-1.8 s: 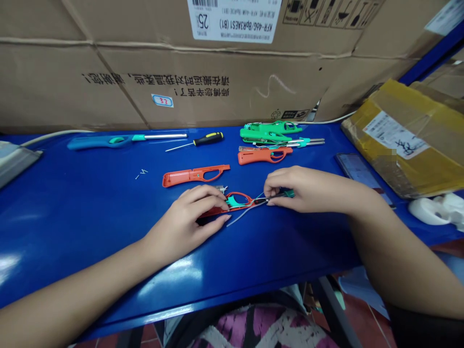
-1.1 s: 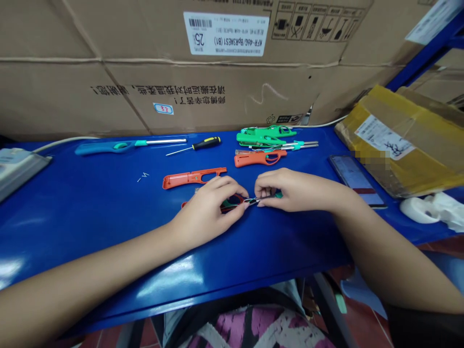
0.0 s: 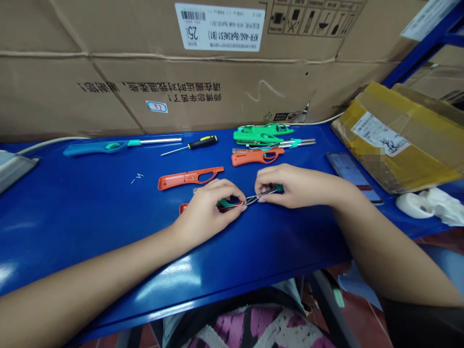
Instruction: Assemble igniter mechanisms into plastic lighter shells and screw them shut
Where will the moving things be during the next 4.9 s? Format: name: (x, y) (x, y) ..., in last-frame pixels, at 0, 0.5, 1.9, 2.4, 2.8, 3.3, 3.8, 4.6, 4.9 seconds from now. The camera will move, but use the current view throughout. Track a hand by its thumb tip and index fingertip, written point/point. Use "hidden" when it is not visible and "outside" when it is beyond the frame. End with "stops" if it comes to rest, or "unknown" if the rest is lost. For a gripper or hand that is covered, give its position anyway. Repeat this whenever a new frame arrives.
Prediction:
right hand: (265, 197)/(263, 200) (259, 200)/(258, 202) (254, 202)/(257, 203) (256, 201)/(258, 201) (252, 204)/(256, 203) (253, 200)/(253, 204) (253, 200)/(253, 203) (254, 207)/(257, 204) (255, 206)/(258, 203)

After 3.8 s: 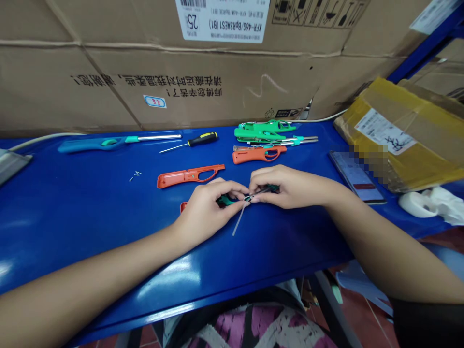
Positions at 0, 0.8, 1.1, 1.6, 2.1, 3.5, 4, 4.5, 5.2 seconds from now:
left hand: (248, 204)/(250, 194) (247, 207)/(252, 198) (247, 206)/(249, 206) (247, 207)/(250, 209) (249, 205)/(250, 205) (247, 202)/(251, 202) (247, 202)/(251, 204) (250, 207)/(255, 201) (250, 203)/(255, 201)

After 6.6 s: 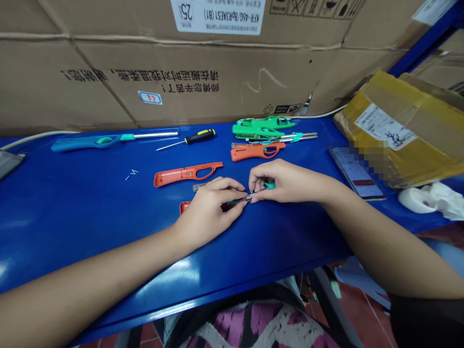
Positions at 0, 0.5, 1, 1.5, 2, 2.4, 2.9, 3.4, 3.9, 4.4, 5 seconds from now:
open orange lighter body with teal trigger and metal nozzle: (232, 203) (234, 201) (233, 201) (234, 203) (226, 202) (222, 200) (223, 198) (221, 199) stops
clear lighter gas tank: (197, 188) (197, 188) (197, 188) (197, 188) (197, 188) (197, 188) (197, 188) (197, 188) (197, 188) (199, 187) (193, 197)
left hand: (246, 201)/(252, 199) (245, 203)/(253, 202) (246, 203)/(253, 200) (246, 203)/(254, 193) (219, 223)/(217, 219) (215, 212)/(215, 214) (212, 207)/(212, 208) (213, 206)/(213, 208) (196, 189)/(196, 181) (195, 189)/(195, 186) (194, 201)/(200, 198)
right hand: (252, 200)/(254, 195) (253, 199)/(260, 195) (250, 196)/(253, 192) (252, 190)/(252, 190) (239, 209)/(237, 208) (237, 206)/(236, 206) (243, 196)/(238, 197) (227, 202)/(223, 202) (228, 203)/(224, 206) (223, 204)/(227, 205) (225, 199)/(223, 201)

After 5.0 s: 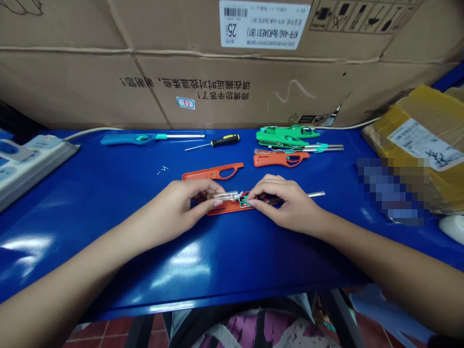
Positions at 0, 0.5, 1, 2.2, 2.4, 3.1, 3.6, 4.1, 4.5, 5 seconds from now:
left hand: (223, 200)/(226, 198) (228, 208)/(229, 207) (227, 209)/(229, 208) (228, 209)/(229, 210) (227, 211)/(229, 211) (228, 211)/(230, 210) (230, 212)/(235, 209) stops

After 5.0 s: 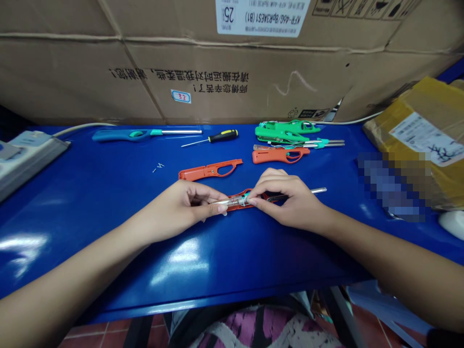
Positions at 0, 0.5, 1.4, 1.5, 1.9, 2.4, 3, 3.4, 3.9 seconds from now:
open orange lighter body with teal trigger and metal nozzle: (242, 200) (244, 202) (245, 204) (245, 204) (245, 203) (244, 203) (248, 201) stops
clear lighter gas tank: (227, 202) (230, 202) (231, 207) (232, 207) (235, 206) (233, 207) (229, 205) (237, 205) hidden
left hand: (230, 209)/(234, 205) (233, 208)/(237, 201) (231, 213)/(234, 203) (230, 213)/(235, 203) (231, 207)/(234, 201) (228, 206)/(231, 199) (226, 203)/(227, 194) (236, 211)/(248, 199) (232, 215)/(255, 206)
right hand: (250, 200)/(250, 203) (241, 207)/(236, 201) (244, 207)/(237, 205) (244, 207)/(237, 205) (244, 208)/(236, 203) (249, 205)/(238, 201) (272, 202)/(268, 193) (262, 207)/(263, 197) (265, 203)/(262, 197)

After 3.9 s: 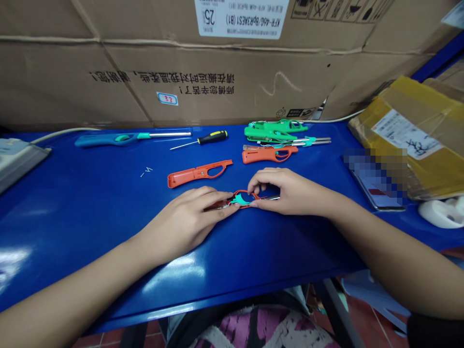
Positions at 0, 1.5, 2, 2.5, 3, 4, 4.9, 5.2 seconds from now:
left hand: (221, 217)/(244, 206) (222, 218)/(239, 207) (225, 216)/(239, 206) (221, 216)/(245, 202) (220, 217)/(244, 205) (217, 221)/(239, 205) (203, 186)/(207, 178) (197, 180)/(192, 172)
right hand: (253, 203)/(251, 197) (246, 201)/(247, 206) (248, 199)/(252, 203) (247, 203)/(250, 203) (251, 202)/(251, 203) (254, 199)/(258, 196) (253, 189)/(256, 193) (256, 182)/(254, 184)

